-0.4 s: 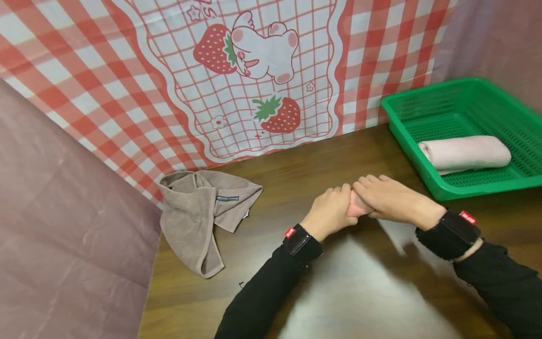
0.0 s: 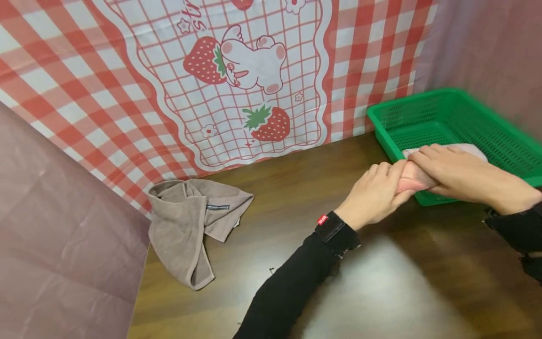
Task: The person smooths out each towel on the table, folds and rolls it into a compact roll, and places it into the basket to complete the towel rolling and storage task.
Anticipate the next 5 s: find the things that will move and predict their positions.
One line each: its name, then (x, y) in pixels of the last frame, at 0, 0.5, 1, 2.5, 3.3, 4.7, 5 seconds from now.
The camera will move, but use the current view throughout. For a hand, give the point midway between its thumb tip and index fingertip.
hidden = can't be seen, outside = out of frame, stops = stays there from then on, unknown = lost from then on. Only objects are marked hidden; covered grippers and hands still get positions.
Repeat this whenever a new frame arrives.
coral and brown patterned towel: (412, 177) (463, 170) (458, 180) (440, 180) stops
taupe towel: (190, 218) (190, 218) (190, 218) (190, 218) (188, 208) (256, 195) (257, 195)
left hand: (411, 178) (464, 169) (451, 180) (318, 205) (237, 215) (211, 217) (212, 219)
right hand: (419, 179) (467, 173) (454, 180) (313, 211) (241, 233) (326, 190) (317, 199)

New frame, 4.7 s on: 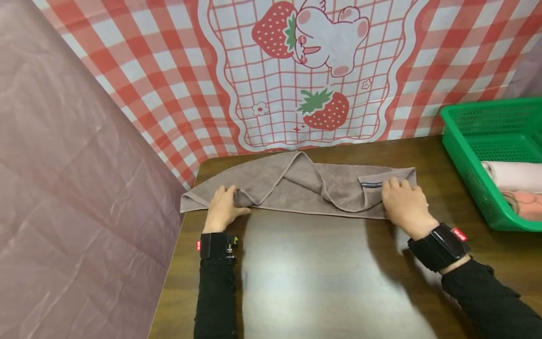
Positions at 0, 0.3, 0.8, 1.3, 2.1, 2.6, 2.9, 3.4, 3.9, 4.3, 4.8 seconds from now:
taupe towel: (301, 186) (301, 186) (314, 200) (330, 231) (324, 204) (332, 222) (329, 226) (330, 228) (332, 214) stops
left hand: (250, 202) (251, 204) (234, 213) (220, 229) (185, 165) (185, 202) (192, 230) (230, 209) (258, 217) stops
right hand: (382, 193) (369, 201) (404, 217) (436, 235) (462, 154) (470, 208) unknown

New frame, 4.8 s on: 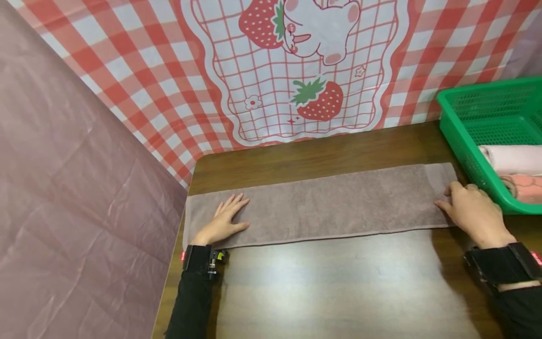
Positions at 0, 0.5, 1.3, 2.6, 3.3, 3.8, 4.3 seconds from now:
taupe towel: (326, 206) (322, 207) (330, 205) (384, 207) (367, 205) (364, 203) (347, 206)
left hand: (254, 211) (255, 211) (311, 215) (380, 217) (411, 214) (404, 239) (367, 250)
right hand: (449, 199) (448, 190) (445, 155) (406, 141) (389, 141) (366, 149) (324, 168)

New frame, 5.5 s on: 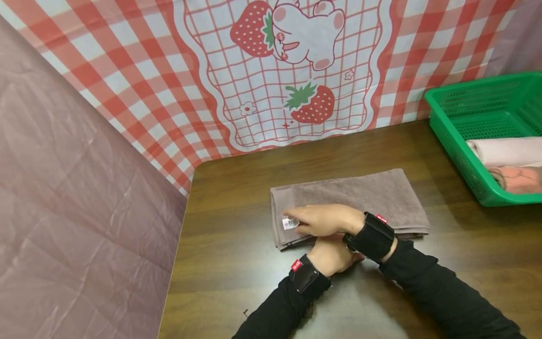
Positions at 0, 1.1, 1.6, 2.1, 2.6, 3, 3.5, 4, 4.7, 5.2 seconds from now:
taupe towel: (351, 196) (340, 208) (349, 235) (342, 241) (341, 243) (343, 245) (344, 245) (343, 238) (344, 241) (345, 245)
left hand: (362, 248) (323, 231) (353, 264) (311, 180) (308, 185) (308, 195) (312, 193) (310, 194) (311, 205) (317, 204)
right hand: (294, 219) (384, 205) (348, 194) (343, 174) (347, 180) (350, 189) (351, 187) (351, 190) (356, 200) (353, 199)

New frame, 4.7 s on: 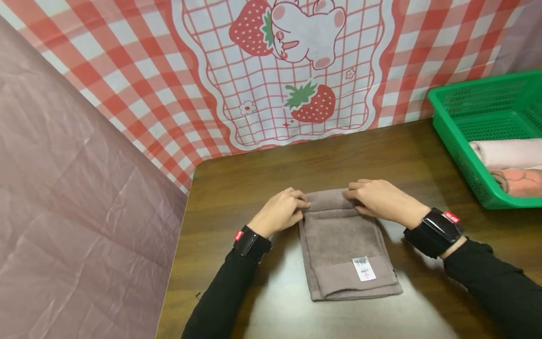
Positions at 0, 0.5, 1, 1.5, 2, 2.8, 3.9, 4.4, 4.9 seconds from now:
taupe towel: (343, 242) (344, 246) (343, 245) (337, 222) (336, 218) (338, 218) (336, 195) (338, 199) (341, 201)
left hand: (310, 206) (316, 204) (313, 205) (312, 196) (309, 197) (315, 197) (317, 197) (325, 204) (327, 198)

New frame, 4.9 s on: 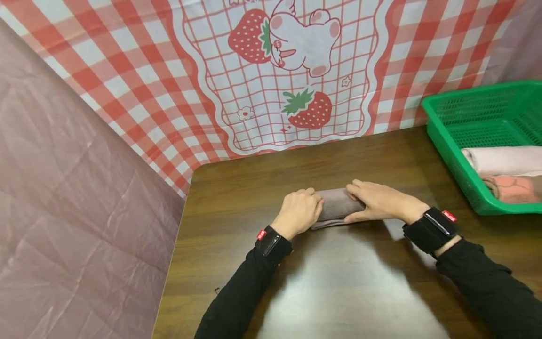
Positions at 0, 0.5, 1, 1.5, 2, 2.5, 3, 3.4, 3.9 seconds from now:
taupe towel: (337, 205) (330, 208) (333, 213) (352, 220) (423, 209) (532, 182) outside outside hidden
left hand: (323, 203) (330, 197) (334, 199) (350, 220) (418, 210) (522, 186) outside outside unknown
right hand: (353, 212) (336, 209) (341, 208) (361, 218) (436, 212) (535, 187) outside (540, 184) unknown

